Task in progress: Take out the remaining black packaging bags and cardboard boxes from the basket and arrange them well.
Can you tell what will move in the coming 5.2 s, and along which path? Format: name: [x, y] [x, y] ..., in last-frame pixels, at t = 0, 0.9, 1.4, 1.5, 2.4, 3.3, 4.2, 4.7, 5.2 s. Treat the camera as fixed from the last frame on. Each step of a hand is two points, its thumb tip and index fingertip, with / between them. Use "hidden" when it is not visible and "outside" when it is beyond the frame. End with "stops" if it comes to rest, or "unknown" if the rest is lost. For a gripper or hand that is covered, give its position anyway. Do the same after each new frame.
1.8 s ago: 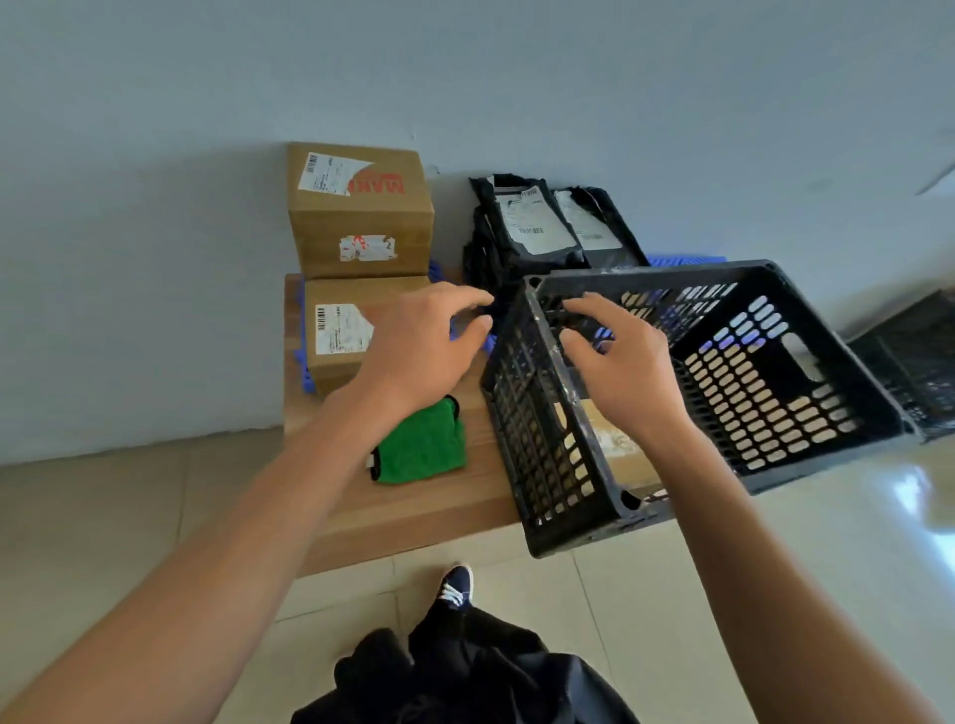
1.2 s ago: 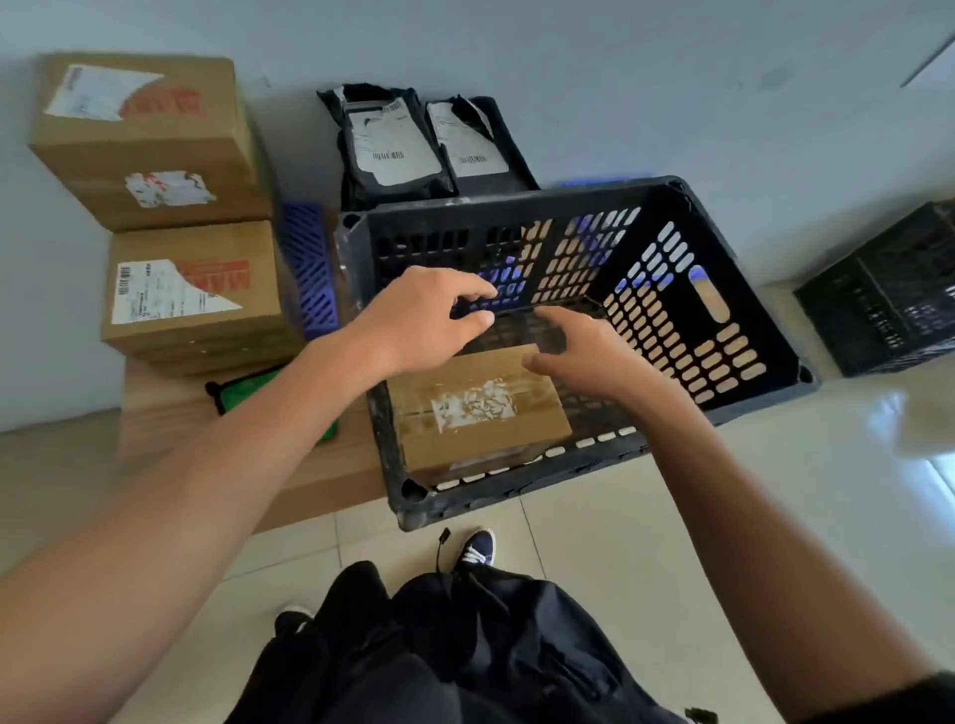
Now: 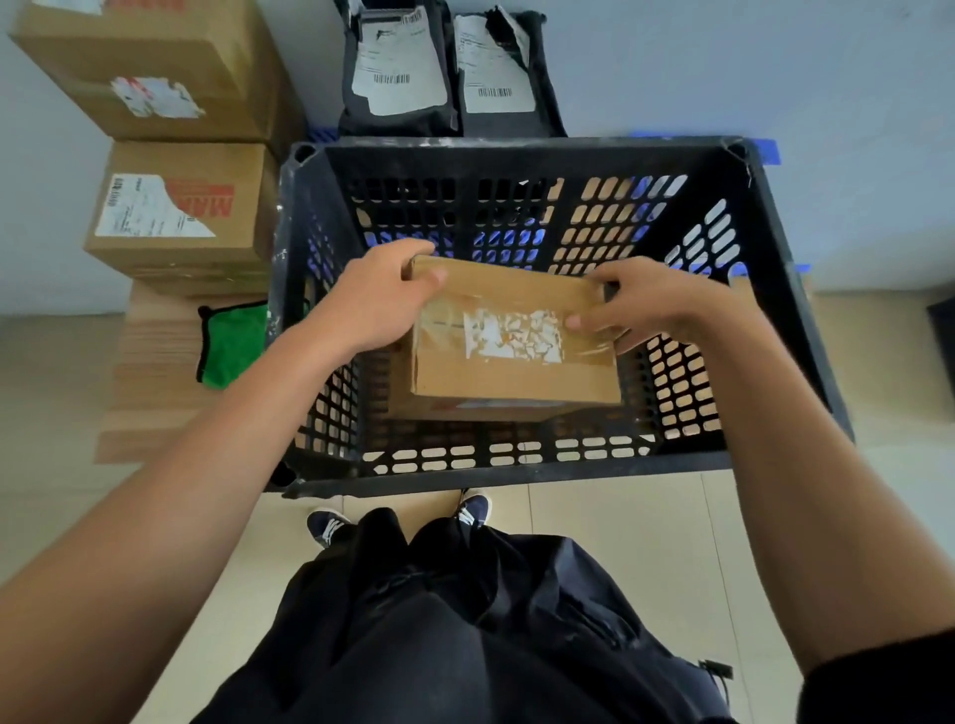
brown MAKEUP cardboard box: [510, 337] [524, 272] [473, 309] [464, 316] [224, 392] outside [83, 128] [98, 124] [108, 150]
left hand: [446, 266]/[435, 241] [399, 244]/[370, 202] [285, 273]/[341, 285] [271, 277]/[304, 313] [106, 441]/[62, 336] outside [20, 158]/[16, 120] [32, 151]/[27, 110] outside
right hand: [568, 321]/[579, 275] [625, 313]/[647, 244] [670, 280]/[634, 277] [627, 318]/[634, 292] [474, 464]/[489, 361] outside [117, 161]/[164, 115] [129, 146]/[169, 104] [200, 269]/[244, 243]

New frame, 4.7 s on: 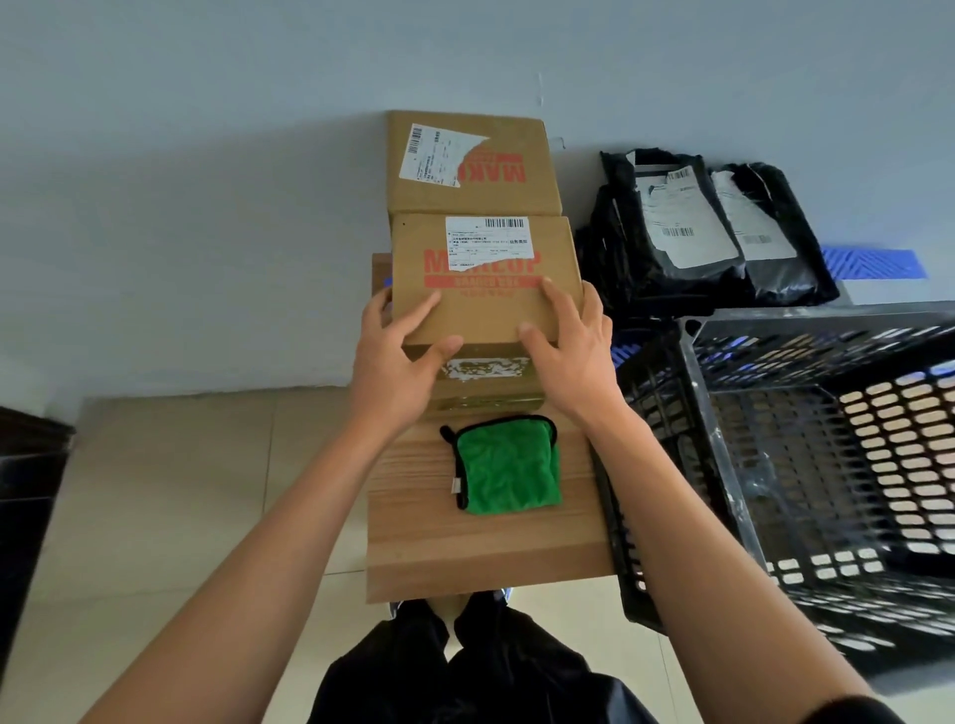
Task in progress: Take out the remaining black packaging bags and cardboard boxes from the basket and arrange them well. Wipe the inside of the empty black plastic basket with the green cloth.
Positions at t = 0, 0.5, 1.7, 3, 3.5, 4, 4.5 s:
green cloth with black trim: [506, 464] [506, 464] [508, 489] outside [880, 336] [728, 304] [762, 314]
left hand: [460, 332]/[434, 288] [420, 363]/[368, 307] [445, 513]/[452, 494] [761, 544]/[763, 501] [769, 360]/[758, 323] [726, 363]/[689, 355] [732, 358]/[704, 317]
right hand: [527, 320]/[550, 277] [558, 424]/[584, 393] [509, 519]/[505, 495] outside [898, 365]/[894, 322] [758, 335]/[727, 307] [804, 326]/[772, 314]

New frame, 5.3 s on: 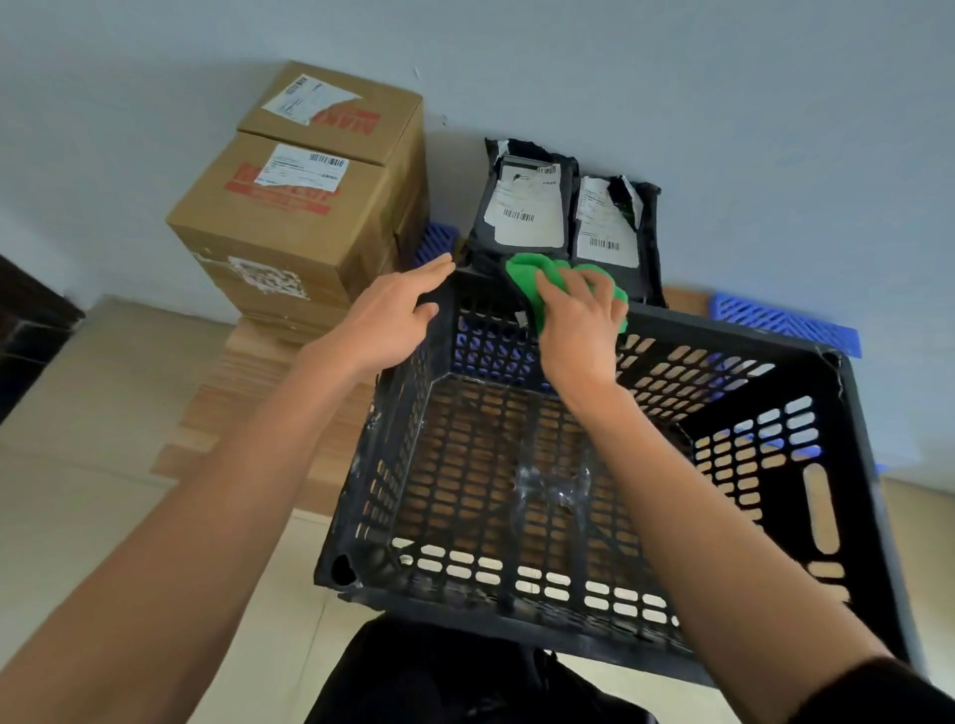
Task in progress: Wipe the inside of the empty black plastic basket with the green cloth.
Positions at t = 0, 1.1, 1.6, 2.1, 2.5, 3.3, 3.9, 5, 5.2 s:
green cloth with black trim: [552, 284] [737, 322] [738, 321] [671, 316] [808, 354] [832, 369] [851, 431] [842, 423] [854, 464]
left hand: [430, 303]/[454, 256] [449, 302]/[458, 258] [622, 362]/[628, 303] [614, 348]/[625, 303] [617, 347]/[624, 301] [652, 357]/[636, 307] [764, 405]/[776, 343] outside/[831, 700] [809, 703]/[833, 693]
right hand: [564, 322]/[546, 283] [729, 350]/[725, 314] [728, 345]/[722, 315] [691, 344]/[671, 296] [852, 369]/[822, 347] [863, 376]/[841, 355] [880, 445]/[847, 424] [870, 434]/[853, 403] [888, 475]/[868, 443]

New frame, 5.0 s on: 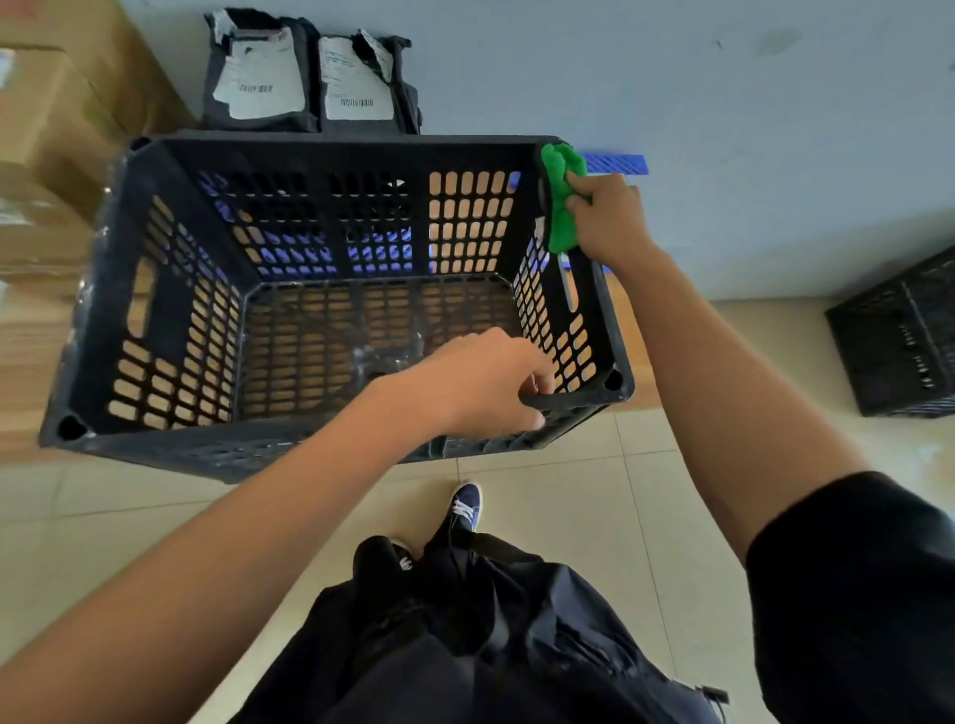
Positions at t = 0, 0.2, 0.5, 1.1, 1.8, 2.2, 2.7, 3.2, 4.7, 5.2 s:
green cloth with black trim: [561, 196] [569, 223] [585, 287] [610, 395] [583, 291] [567, 218] [585, 283] [611, 368] [348, 395] [558, 377]
left hand: [544, 412]/[549, 397] [532, 404]/[550, 391] [531, 401]/[547, 383] [525, 403]/[541, 381] [533, 400]/[539, 383] [529, 401]/[537, 384] [530, 398]/[536, 380] [528, 407]/[522, 383] [231, 450]/[235, 429] [230, 454]/[230, 421]
right hand: [576, 194]/[569, 176] [587, 219]/[578, 203] [608, 288]/[589, 266] [643, 400]/[635, 427] [604, 290]/[585, 278] [580, 220]/[574, 201] [599, 291]/[595, 265] [619, 393]/[606, 362] [360, 427]/[332, 408] [546, 406]/[532, 387]

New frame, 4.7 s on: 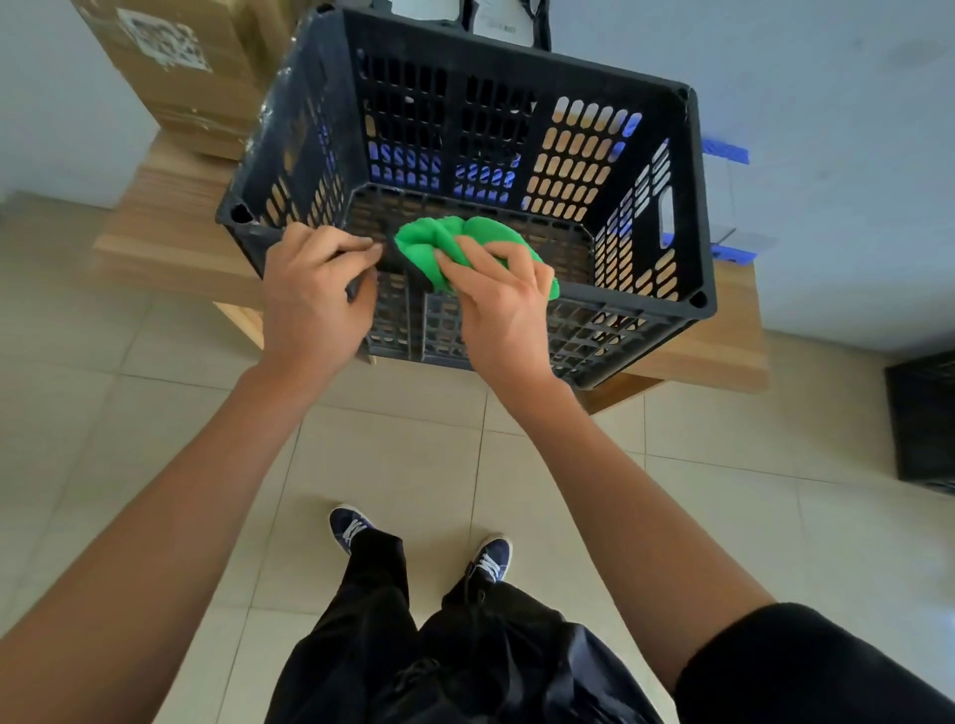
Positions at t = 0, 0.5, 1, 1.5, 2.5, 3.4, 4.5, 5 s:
green cloth with black trim: [466, 249] [653, 280] [468, 251] [309, 223] [200, 139] [215, 144] [258, 85] [271, 28]
left hand: [363, 267]/[369, 252] [362, 270]/[368, 243] [319, 269]/[310, 181] [222, 258]/[216, 236] [209, 232]/[180, 195] [220, 187]/[224, 187] [223, 187]/[214, 175] [219, 190]/[221, 178]
right hand: [467, 283]/[450, 257] [634, 305]/[624, 287] [460, 278]/[446, 255] [315, 250]/[295, 227] [215, 153]/[196, 124] [234, 157]/[221, 156] [265, 80]/[254, 75] [297, 17]/[293, 5]

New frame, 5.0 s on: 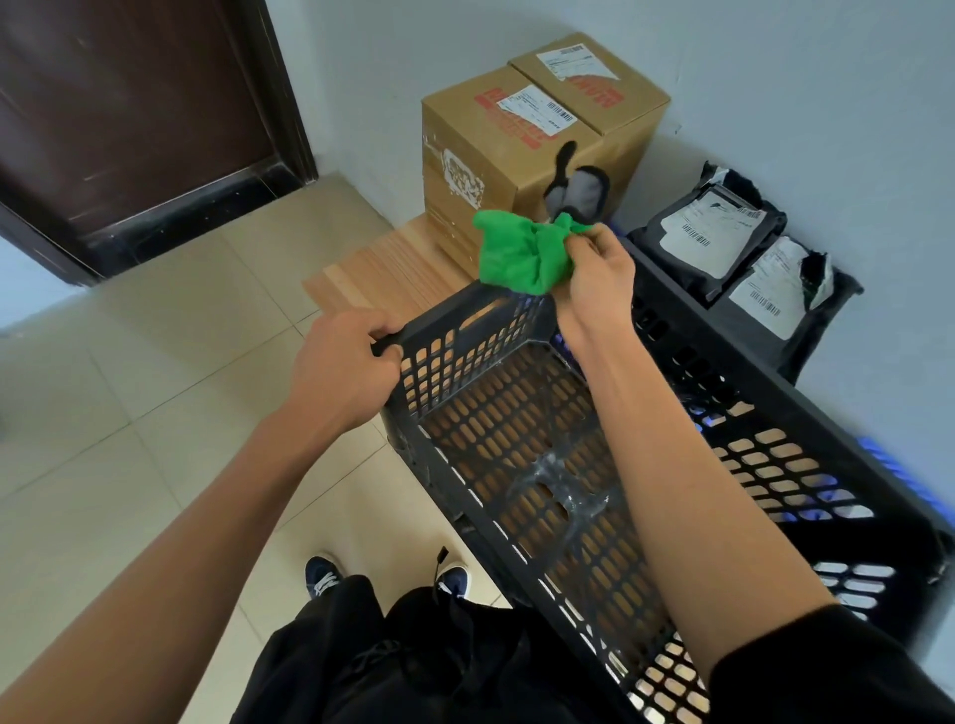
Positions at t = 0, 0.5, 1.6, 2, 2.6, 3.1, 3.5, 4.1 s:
green cloth with black trim: [530, 243] [445, 267] [580, 229] [561, 286] [559, 275] [548, 288] [544, 310] [527, 332]
left hand: [395, 342]/[406, 331] [393, 340]/[397, 319] [398, 344]/[404, 328] [458, 318]/[469, 284] [506, 276]/[531, 247] stops
right hand: [559, 243]/[559, 240] [446, 302]/[444, 288] [582, 269]/[570, 241] [558, 302]/[579, 276] [560, 273]/[563, 259] [542, 295]/[549, 272] [526, 328]/[531, 303] [526, 325]/[526, 324]

